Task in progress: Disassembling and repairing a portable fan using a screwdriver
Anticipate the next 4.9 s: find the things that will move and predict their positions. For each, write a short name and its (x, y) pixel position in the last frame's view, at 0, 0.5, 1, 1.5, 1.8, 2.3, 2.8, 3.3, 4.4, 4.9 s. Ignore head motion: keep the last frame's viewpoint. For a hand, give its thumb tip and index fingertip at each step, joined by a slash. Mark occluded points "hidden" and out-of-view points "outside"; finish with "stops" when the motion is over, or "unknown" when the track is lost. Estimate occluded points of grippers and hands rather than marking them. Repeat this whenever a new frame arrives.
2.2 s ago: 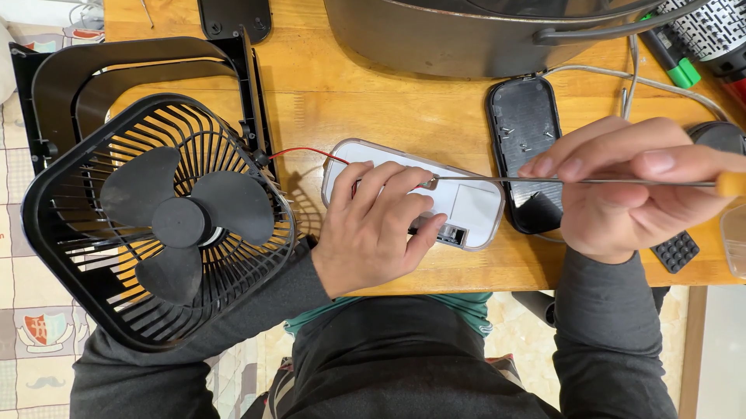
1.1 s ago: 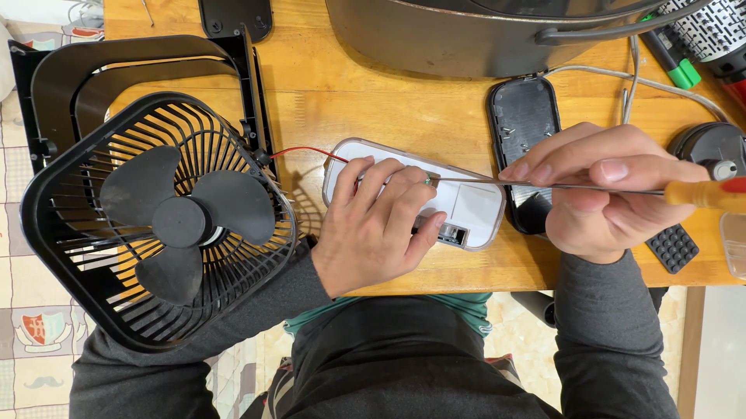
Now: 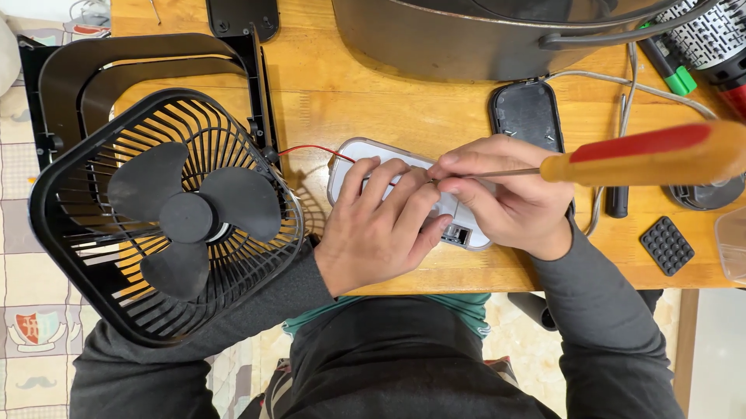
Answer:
yellow and red screwdriver: (583, 166) (602, 155) (582, 187) (599, 177) (595, 175) (603, 160) (593, 164) (595, 167) (600, 164) (606, 187)
left hand: (450, 216)/(432, 190) (467, 254)/(424, 213) (463, 258)/(423, 217) stops
right hand: (445, 180)/(448, 161) (438, 183)/(463, 166) (447, 177)/(447, 169) (448, 174)/(461, 169) (441, 179)/(460, 167) (442, 178)/(462, 167) (442, 176)/(452, 165) (444, 175)/(442, 168) (441, 178)/(455, 173) (438, 180)/(469, 180)

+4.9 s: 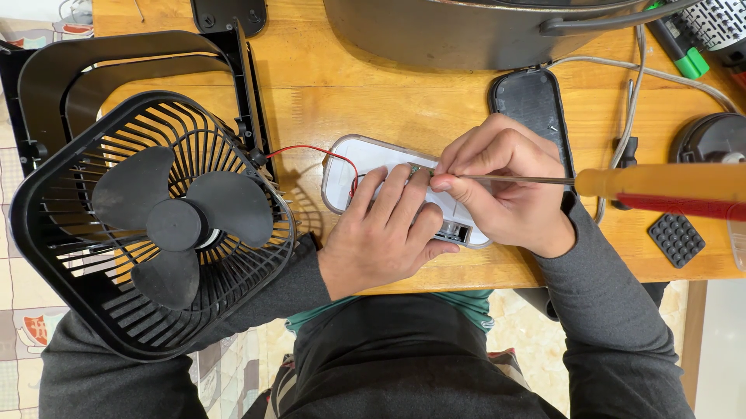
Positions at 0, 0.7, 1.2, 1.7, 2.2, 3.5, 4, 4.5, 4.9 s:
yellow and red screwdriver: (612, 185) (609, 157) (603, 174) (621, 142) (676, 73) (484, 155) (476, 157) (546, 229) (623, 339)
left hand: (459, 258)/(423, 213) (460, 258)/(421, 215) (459, 259)/(423, 214) (459, 259)/(421, 216) (461, 255)/(421, 218) (460, 258)/(421, 218) (460, 259)/(421, 218) (461, 256)/(423, 217) (458, 251)/(420, 249)
right hand: (434, 179)/(467, 179) (442, 173)/(446, 168) (438, 176)/(446, 174) (447, 171)/(459, 170) (574, 102)/(577, 105) (532, 143)/(535, 141) (539, 143)/(535, 143) (496, 147)/(501, 146) (459, 216)/(458, 209)

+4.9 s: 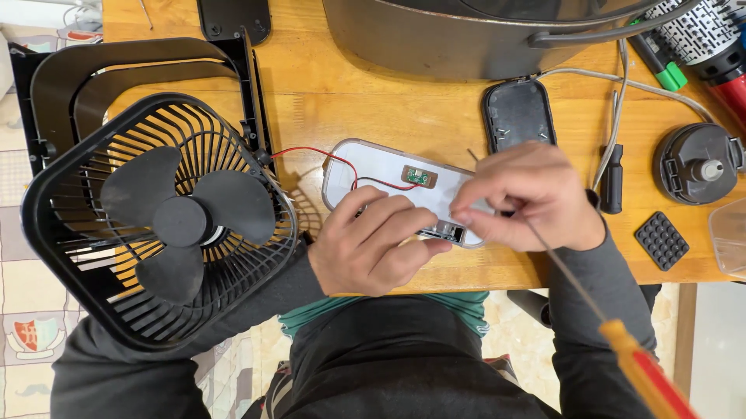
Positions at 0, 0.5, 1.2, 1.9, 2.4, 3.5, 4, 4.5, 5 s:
yellow and red screwdriver: (608, 328) (590, 346) (706, 331) (645, 143) (644, 150) (642, 160) (631, 146) (620, 142) (583, 126)
small silver screw: (453, 218) (440, 234) (436, 229) (425, 219) (425, 219) hidden hidden hidden hidden
left hand: (454, 248)/(418, 245) (429, 238)/(423, 244) (427, 238)/(428, 237) (434, 221)/(410, 236) (432, 221)/(411, 232) (443, 231)/(424, 239) (447, 248)/(421, 261) (447, 249)/(417, 262) (446, 256)/(417, 266)
right hand: (454, 215)/(454, 208) (450, 238)/(440, 230) (511, 212)/(509, 191) (528, 188)/(554, 175) (521, 195)/(541, 178) (490, 171)/(493, 153) (462, 166)/(456, 147) (452, 168)/(447, 147) (421, 169)/(423, 159)

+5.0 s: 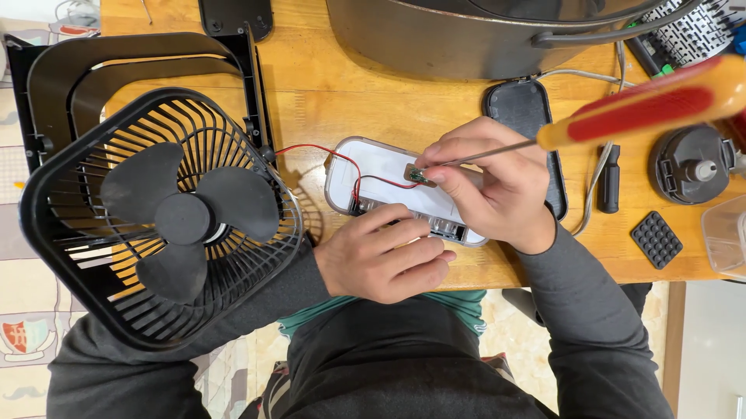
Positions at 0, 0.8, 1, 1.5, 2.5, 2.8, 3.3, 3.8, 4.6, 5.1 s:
yellow and red screwdriver: (589, 125) (592, 113) (596, 118) (592, 118) (560, 135) (538, 140) (556, 119) (528, 96) (539, 117) (544, 118)
black fan with grille and blades: (171, 216) (171, 216) (133, 105) (142, 141) stops
white fan base with circuit board: (411, 194) (439, 206) stops
left hand: (451, 253)/(422, 263) (343, 298)/(284, 270) (240, 158)/(176, 104) (420, 257)/(392, 222) (455, 159)/(461, 158) (442, 161)/(458, 154) (462, 161)/(451, 154) (428, 153)/(447, 149) (453, 156)/(450, 158) (451, 159)/(453, 156)
right hand: (427, 166)/(429, 156) (431, 167)/(434, 155) (430, 169)/(436, 156) (426, 165)/(435, 154) (432, 175)/(441, 163) (430, 176)/(435, 172) (426, 171)/(436, 165) (422, 169)/(431, 164) (426, 171)/(434, 166) (427, 166)/(438, 170)

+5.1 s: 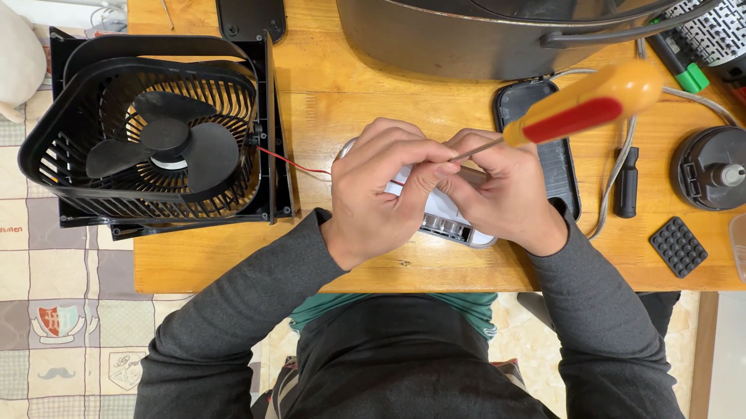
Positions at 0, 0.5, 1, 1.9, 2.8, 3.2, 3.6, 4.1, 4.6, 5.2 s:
yellow and red screwdriver: (548, 120) (660, 127) (681, 134) (739, 270) (717, 283) (714, 287) (686, 292) (504, 317) (508, 323) (383, 395)
black fan with grille and blades: (157, 140) (157, 140) (157, 140) (159, 145) (156, 147) (157, 147) (161, 145) (158, 153) (158, 152) (156, 172)
white fan base with circuit board: (431, 207) (431, 207) (431, 207) (431, 207) (431, 207) (431, 207) (431, 207) (416, 200) (416, 195) (423, 189)
left hand: (451, 160)/(453, 157) (462, 198)/(454, 179) (438, 269)/(444, 274) (243, 200)/(184, 175) (214, 184)/(200, 188) (215, 187)/(203, 189) (222, 185)/(212, 189) (228, 188)/(218, 195) (236, 188)/(226, 197) (245, 209)/(239, 225)
right hand: (431, 167)/(442, 171) (451, 163)/(463, 155) (580, 105)/(612, 116) (664, 130)/(584, 173) (629, 134)/(574, 180) (624, 135)/(575, 178) (577, 156)/(546, 174) (455, 266)/(510, 221) (453, 259)/(509, 223) (320, 275)/(359, 263)

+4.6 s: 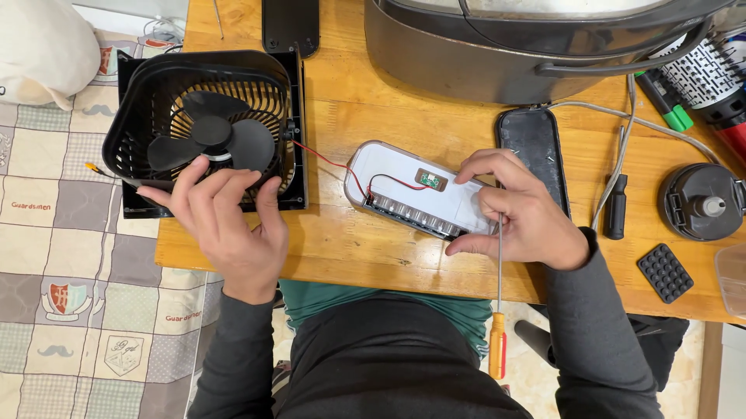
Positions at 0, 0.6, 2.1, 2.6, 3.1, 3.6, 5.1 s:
yellow and red screwdriver: (499, 314) (379, 365) (314, 346) (350, 403) outside (397, 284) (556, 265)
black fan with grille and blades: (207, 133) (201, 149) (193, 159) (195, 213) (194, 222) (196, 219) (384, 210)
white fan base with circuit board: (423, 192) (429, 192) (429, 192) (429, 192) (429, 192) (422, 192) (561, 181)
left hand: (267, 172)/(257, 178) (272, 191)/(265, 203) (211, 218)/(147, 209) (227, 282)/(180, 295) (213, 287)/(169, 315) (223, 285)/(172, 312) (379, 272)/(349, 278)
right hand: (453, 253)/(505, 223) (333, 251)/(368, 245) (310, 226)/(290, 199) (315, 273)/(360, 285) (346, 303)/(391, 289) (416, 257)/(469, 231) (547, 227)/(620, 231)

